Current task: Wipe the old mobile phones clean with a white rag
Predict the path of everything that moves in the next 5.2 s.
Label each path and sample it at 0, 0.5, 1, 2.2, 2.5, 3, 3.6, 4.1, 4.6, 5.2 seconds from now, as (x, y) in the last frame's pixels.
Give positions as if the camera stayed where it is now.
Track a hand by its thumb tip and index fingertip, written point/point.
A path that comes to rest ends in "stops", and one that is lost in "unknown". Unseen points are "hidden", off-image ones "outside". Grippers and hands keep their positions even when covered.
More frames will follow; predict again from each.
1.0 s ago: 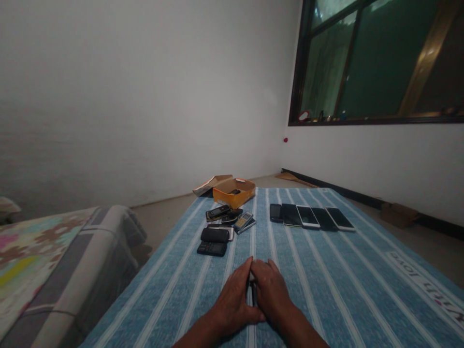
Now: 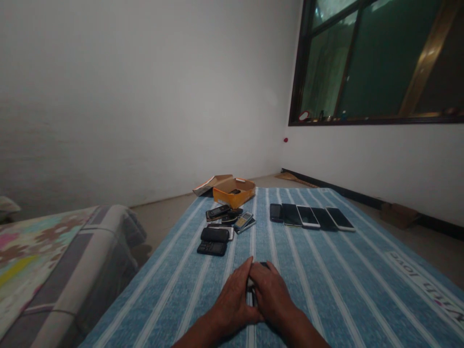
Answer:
small white rag: (251, 282) (252, 276) (251, 287) (252, 277) (249, 287) (255, 278) (258, 278) (262, 271) (260, 277) (267, 266)
left hand: (260, 316)/(252, 258) (259, 319)/(252, 258) (258, 313)/(252, 259) (260, 322)/(253, 260) (257, 311)/(252, 259) (258, 312)/(253, 261) (258, 312)/(254, 264) (258, 312)/(257, 265) (258, 312)/(256, 267) (263, 311)/(259, 263)
right hand: (257, 285)/(241, 275) (258, 280)/(245, 270) (256, 288)/(240, 278) (257, 278)/(244, 271) (251, 286)/(238, 275) (262, 281)/(246, 272) (265, 282)/(252, 278) (268, 279)/(256, 272) (269, 282)/(255, 273) (273, 275)/(262, 262)

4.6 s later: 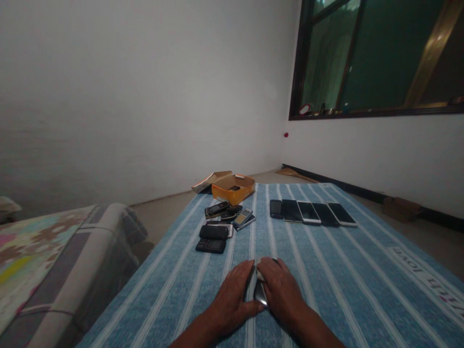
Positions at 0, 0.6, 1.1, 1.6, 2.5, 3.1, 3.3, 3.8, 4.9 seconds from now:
small white rag: (260, 274) (266, 262) (265, 264) (263, 266) (267, 270) (268, 267) stops
left hand: (257, 308)/(255, 264) (262, 308)/(258, 260) (269, 317)/(262, 250) (272, 321)/(262, 250) (272, 318)/(267, 256) (274, 319)/(267, 256) (273, 319)/(267, 255) (271, 314)/(265, 254) (277, 318)/(268, 258)
right hand: (268, 279)/(254, 270) (273, 271)/(261, 258) (270, 270)/(256, 260) (269, 273)/(254, 261) (271, 282)/(264, 269) (273, 277)/(264, 266) (272, 279)/(264, 267) (272, 281)/(263, 269) (274, 267)/(270, 266)

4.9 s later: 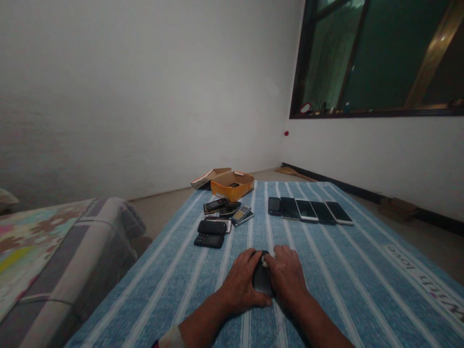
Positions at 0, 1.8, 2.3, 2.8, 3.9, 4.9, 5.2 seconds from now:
left hand: (271, 311)/(264, 254) (268, 309)/(264, 256) (265, 303)/(261, 251) (266, 303)/(261, 250) (266, 282)/(261, 249) (251, 263)/(256, 260) (255, 283)/(259, 254)

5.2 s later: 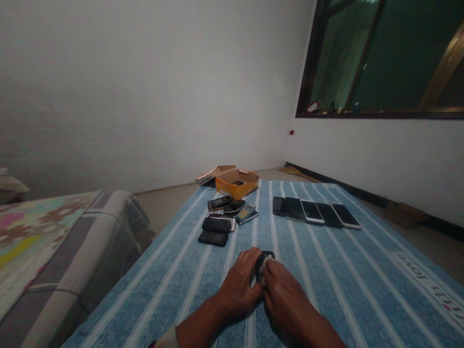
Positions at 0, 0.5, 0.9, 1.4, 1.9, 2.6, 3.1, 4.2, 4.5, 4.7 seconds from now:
small white rag: (265, 268) (262, 250) (260, 248) (264, 258) (263, 259) (260, 247) (258, 247) (258, 248) (264, 250) (264, 250)
left hand: (260, 283)/(264, 254) (267, 305)/(264, 251) (263, 308)/(260, 250) (262, 313)/(258, 252) (262, 308)/(258, 254) (263, 316)/(256, 251) (266, 318)/(258, 250) (269, 313)/(259, 249) stops
right hand: (268, 289)/(257, 271) (265, 265)/(256, 251) (259, 271)/(249, 255) (271, 278)/(258, 259) (265, 282)/(254, 262) (259, 263)/(248, 257) (259, 268)/(246, 258) (262, 267)/(247, 257) (267, 264)/(256, 255) (267, 264)/(255, 256)

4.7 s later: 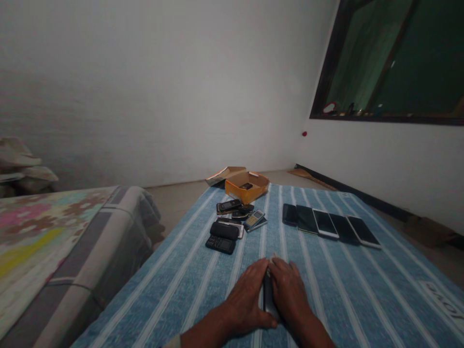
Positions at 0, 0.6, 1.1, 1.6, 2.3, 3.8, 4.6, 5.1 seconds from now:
dark gray smartphone: (270, 293) (270, 291) (269, 291) (265, 292) (264, 292) (279, 286) stops
small white rag: (273, 261) (277, 270) (271, 268) hidden hidden (273, 265) (279, 262) (287, 265)
left hand: (276, 334)/(268, 261) (276, 333)/(269, 264) (276, 332)/(270, 264) (274, 329)/(269, 261) (273, 325)/(264, 260) (269, 307)/(268, 263) (270, 300)/(272, 261) (266, 299)/(268, 259)
right hand: (276, 277)/(263, 266) (279, 282)/(271, 274) (277, 280)/(268, 267) (266, 281)/(254, 268) (263, 283)/(248, 270) (275, 279)/(263, 271) (281, 272)/(270, 270) (288, 273)/(277, 273)

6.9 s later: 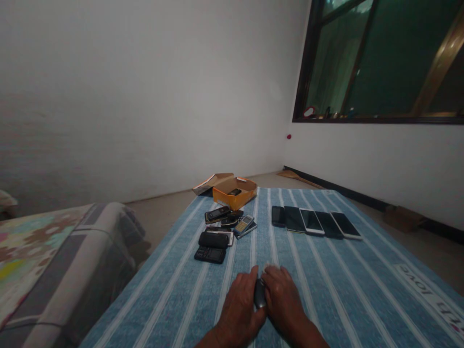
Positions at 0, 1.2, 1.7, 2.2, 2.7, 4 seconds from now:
small white rag: (267, 269) (282, 270) (281, 276) (279, 266) (282, 277) (276, 275)
right hand: (272, 283)/(261, 281) (287, 287)/(277, 275) (287, 286)/(276, 280) (284, 284)/(274, 276) (284, 284)/(276, 283) (281, 283)/(273, 279)

